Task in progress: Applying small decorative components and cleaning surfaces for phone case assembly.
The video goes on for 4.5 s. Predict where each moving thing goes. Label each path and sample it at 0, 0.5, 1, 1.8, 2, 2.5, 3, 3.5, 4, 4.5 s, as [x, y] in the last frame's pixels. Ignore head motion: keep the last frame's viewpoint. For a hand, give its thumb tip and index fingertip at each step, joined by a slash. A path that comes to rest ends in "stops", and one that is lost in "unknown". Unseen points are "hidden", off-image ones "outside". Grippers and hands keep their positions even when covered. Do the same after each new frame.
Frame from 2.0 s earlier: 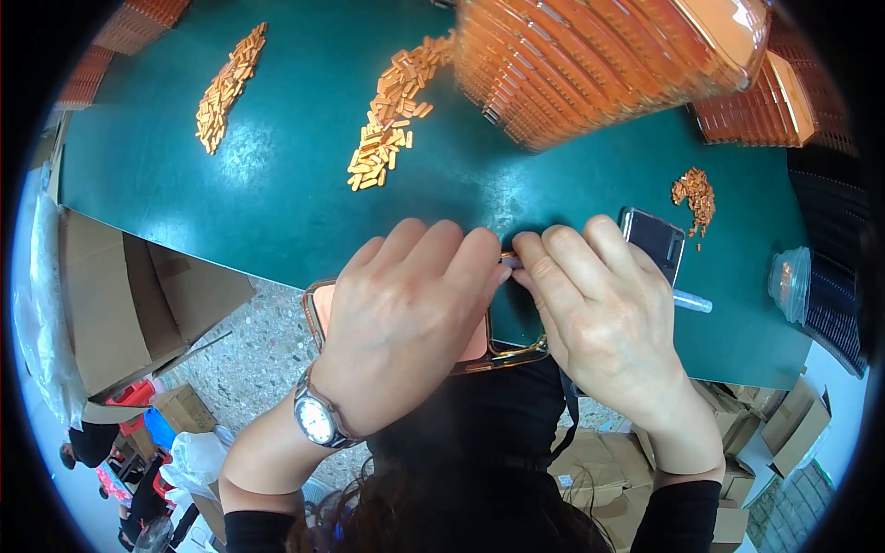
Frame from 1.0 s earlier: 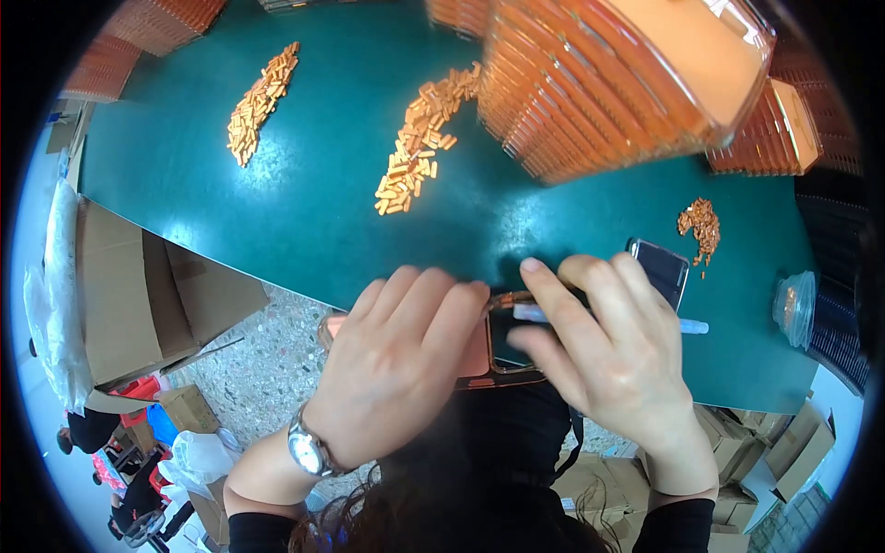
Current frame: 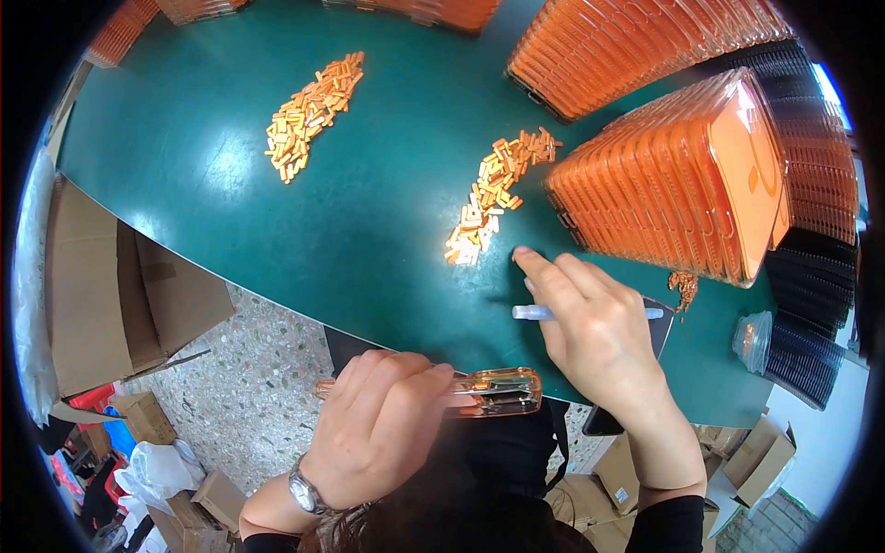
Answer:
orange phone case with clear gold rim: [431, 393] [453, 403] [449, 403] [471, 386] [469, 384] [465, 376] [473, 380] [477, 378] [474, 380] [440, 387]
light blue pen-shaped tool: [588, 312] [584, 298] [577, 289] [564, 336] [586, 335] [583, 336] [425, 176] [418, 176] [415, 181] [516, 297]
small orange button piece: hidden hidden hidden hidden hidden hidden hidden [350, 190] [349, 195] [433, 277]
left hand: [432, 395]/[440, 367] [430, 395]/[447, 371] [437, 368]/[451, 353] [480, 334]/[456, 337] [489, 337]/[463, 338] [472, 334]/[465, 335] [472, 358]/[470, 336] [479, 359]/[478, 332] [469, 362]/[471, 335] [443, 340]/[444, 325]
right hand: [550, 293]/[521, 243] [539, 277]/[537, 266] [531, 276]/[537, 264] [518, 336]/[517, 321] [529, 342]/[521, 307] [517, 336]/[515, 307] [368, 177]/[331, 156] [377, 180]/[361, 163] [371, 187]/[373, 177] [460, 283]/[462, 266]

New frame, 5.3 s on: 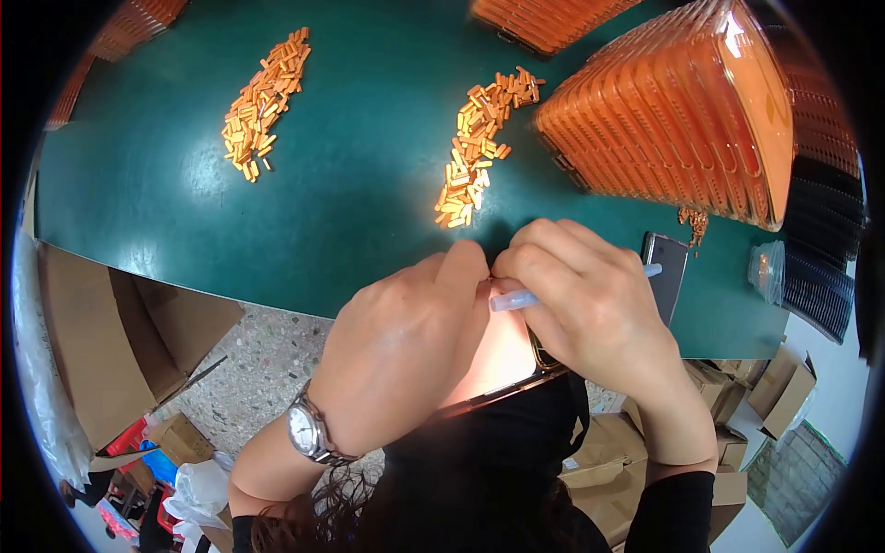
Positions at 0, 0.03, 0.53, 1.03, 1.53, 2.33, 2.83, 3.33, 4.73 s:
orange phone case with clear gold rim: [484, 353] [484, 353] [487, 353] [516, 382] [549, 350] [823, 337] [739, 46] [756, 56] [756, 56]
orange phone case with clear gold rim: [782, 136] [782, 136] [782, 136] [782, 136] [782, 136] [782, 136] [782, 136] [777, 130] [567, 316]
light blue pen-shaped tool: [575, 286] [577, 287] [595, 291] [620, 310] [649, 299] [733, 243] [734, 244] [732, 239] [710, 274]
left hand: [482, 296]/[457, 291] [485, 296]/[459, 291] [473, 293]/[465, 291] [502, 326]/[485, 336] [533, 359]/[531, 313] [781, 488]/[818, 231] [730, 149]/outside [773, 156]/[791, 102] [572, 277]/[576, 269]
right hand: [516, 295]/[520, 279] [518, 296]/[518, 276] [517, 300]/[515, 271] [544, 324]/[547, 301] [576, 312]/[579, 285] [725, 205]/[736, 176] [721, 205]/[727, 180] [715, 204]/[725, 179] [694, 261]/[695, 259]

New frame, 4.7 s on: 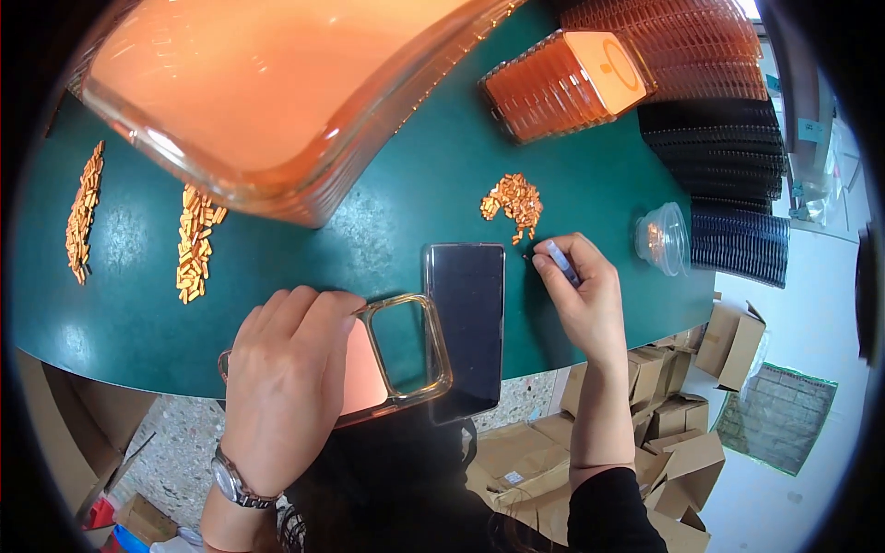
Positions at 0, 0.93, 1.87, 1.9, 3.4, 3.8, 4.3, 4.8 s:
orange phone case with clear gold rim: [346, 362] [348, 363] [306, 378] [306, 379] [267, 404] [291, 403] [294, 400] [286, 399]
light blue pen-shaped tool: [567, 268] [458, 298] [436, 314] [437, 314] [407, 310] [398, 343] [397, 337] [407, 318]
left hand: [331, 322]/[342, 310] [343, 303]/[338, 302] [330, 332]/[303, 331] [331, 331]/[303, 331] [256, 355]/[243, 357] [298, 359]/[278, 368] [304, 352]/[281, 363] [306, 350]/[284, 357]
right hand: [541, 259]/[544, 256] [403, 300]/[410, 298] [389, 312]/[355, 286] [387, 315]/[354, 291] [366, 321]/[363, 314] [353, 366]/[335, 348] [357, 348]/[333, 331] [363, 343]/[328, 307]

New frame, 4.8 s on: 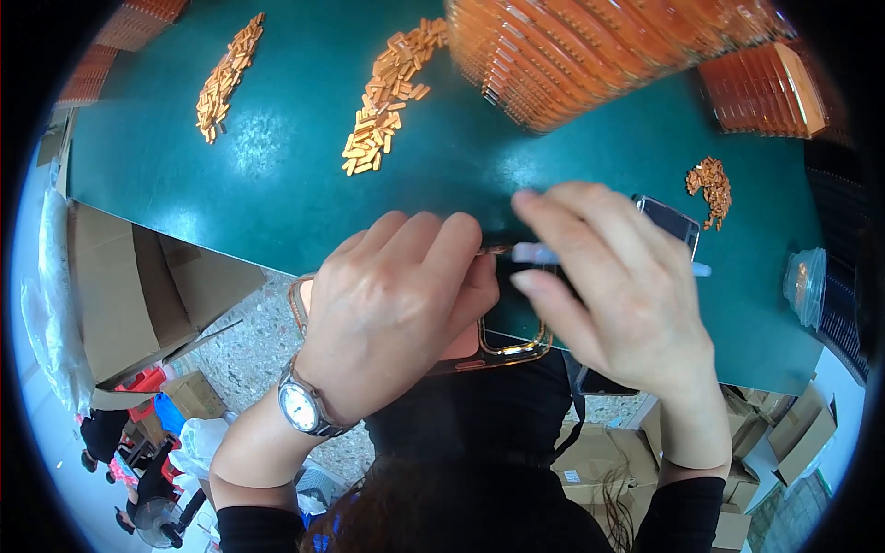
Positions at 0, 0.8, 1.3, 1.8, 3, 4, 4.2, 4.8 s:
orange phone case with clear gold rim: [431, 315] [420, 315] [349, 329] [349, 330] [425, 324] [368, 331] [365, 331] [383, 331]
light blue pen-shaped tool: [608, 261] [602, 279] [524, 209] [509, 183] [564, 239] [335, 509] [343, 509] [293, 87]
left hand: [477, 266]/[454, 265] [464, 266]/[446, 267] [344, 294]/[332, 280] [339, 299]/[339, 280] [439, 262]/[408, 259] [365, 296]/[363, 277] [363, 302]/[358, 278] [382, 317]/[381, 285]
right hand: [547, 277]/[528, 222] [523, 281]/[516, 241] [476, 211]/[407, 162] [456, 184]/[436, 165] [494, 256]/[482, 229] [227, 533]/[191, 490] [250, 480]/[216, 427] [264, 107]/[276, 100]

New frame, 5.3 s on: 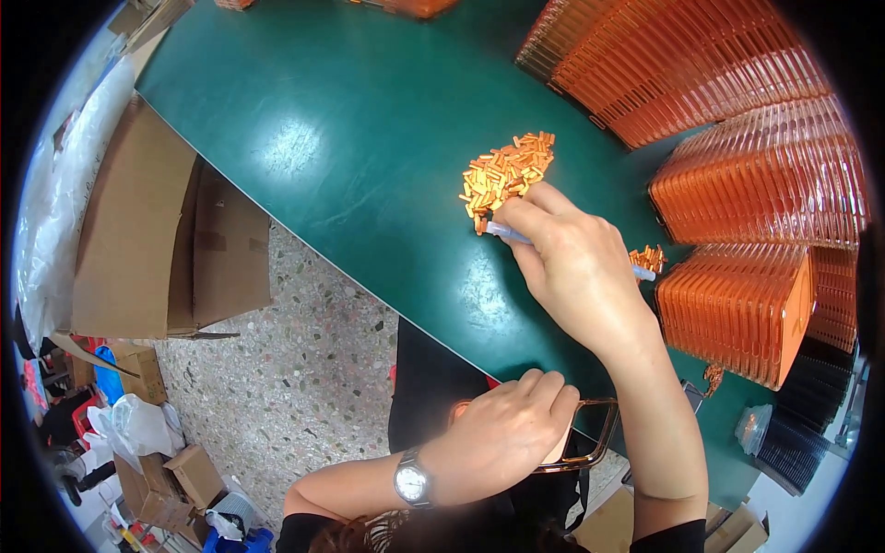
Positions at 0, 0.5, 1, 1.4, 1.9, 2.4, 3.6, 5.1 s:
orange phone case with clear gold rim: [546, 435] [554, 438] [604, 455] [610, 445] [605, 447] [614, 447] [805, 314] [807, 315]
orange phone case with clear gold rim: hidden hidden [789, 319] [789, 319] [789, 319] [789, 319] [789, 319] [790, 406]
light blue pen-shaped tool: [570, 252] [609, 302] [663, 419] [662, 407] [677, 423] [668, 425] [739, 386] [735, 392]
left hand: [551, 422]/[553, 406] [546, 419]/[566, 401] [602, 412]/[599, 404] [611, 405]/[610, 397] [603, 409]/[603, 403] [609, 423]/[612, 415] [761, 351]/[810, 245] [785, 448]/[788, 366]
right hand: [515, 240]/[507, 225] [562, 288]/[565, 274] [634, 422]/[643, 415] [633, 411]/[641, 406] [637, 425]/[650, 394] [629, 427]/[637, 405] [742, 371]/[744, 353] [736, 371]/[742, 353]

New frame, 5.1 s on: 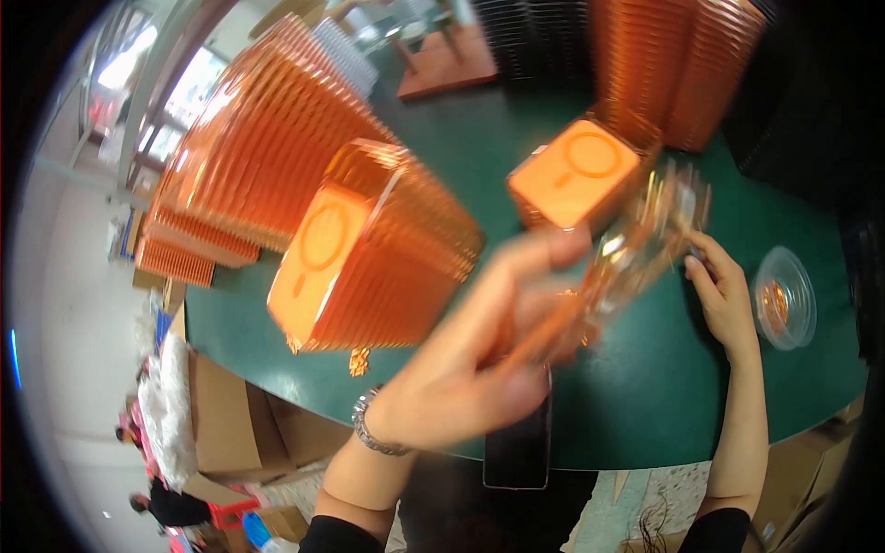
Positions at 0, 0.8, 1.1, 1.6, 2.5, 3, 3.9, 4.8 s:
orange phone case with clear gold rim: [608, 283] [361, 481] [363, 465] [367, 457] [423, 446] [410, 439] [405, 442] [370, 450]
light blue pen-shaped tool: [712, 283] [349, 377] [340, 340] [339, 391] [476, 417] [469, 403] [457, 408] [422, 377]
small orange button piece: [308, 345] [308, 345] [310, 358] [316, 392] hidden hidden hidden hidden
left hand: [552, 393]/[565, 230] [362, 448]/[365, 440] [364, 438]/[362, 432] [359, 438]/[357, 428] [417, 414]/[420, 408] [409, 411]/[399, 408] [409, 418]/[399, 417] [360, 435]/[361, 423]
right hand: [686, 261]/[679, 232] [346, 379]/[335, 366] [328, 338]/[325, 333] [334, 396]/[327, 392] [447, 412]/[444, 407] [442, 411]/[447, 389] [425, 416]/[426, 401] [409, 383]/[395, 376]

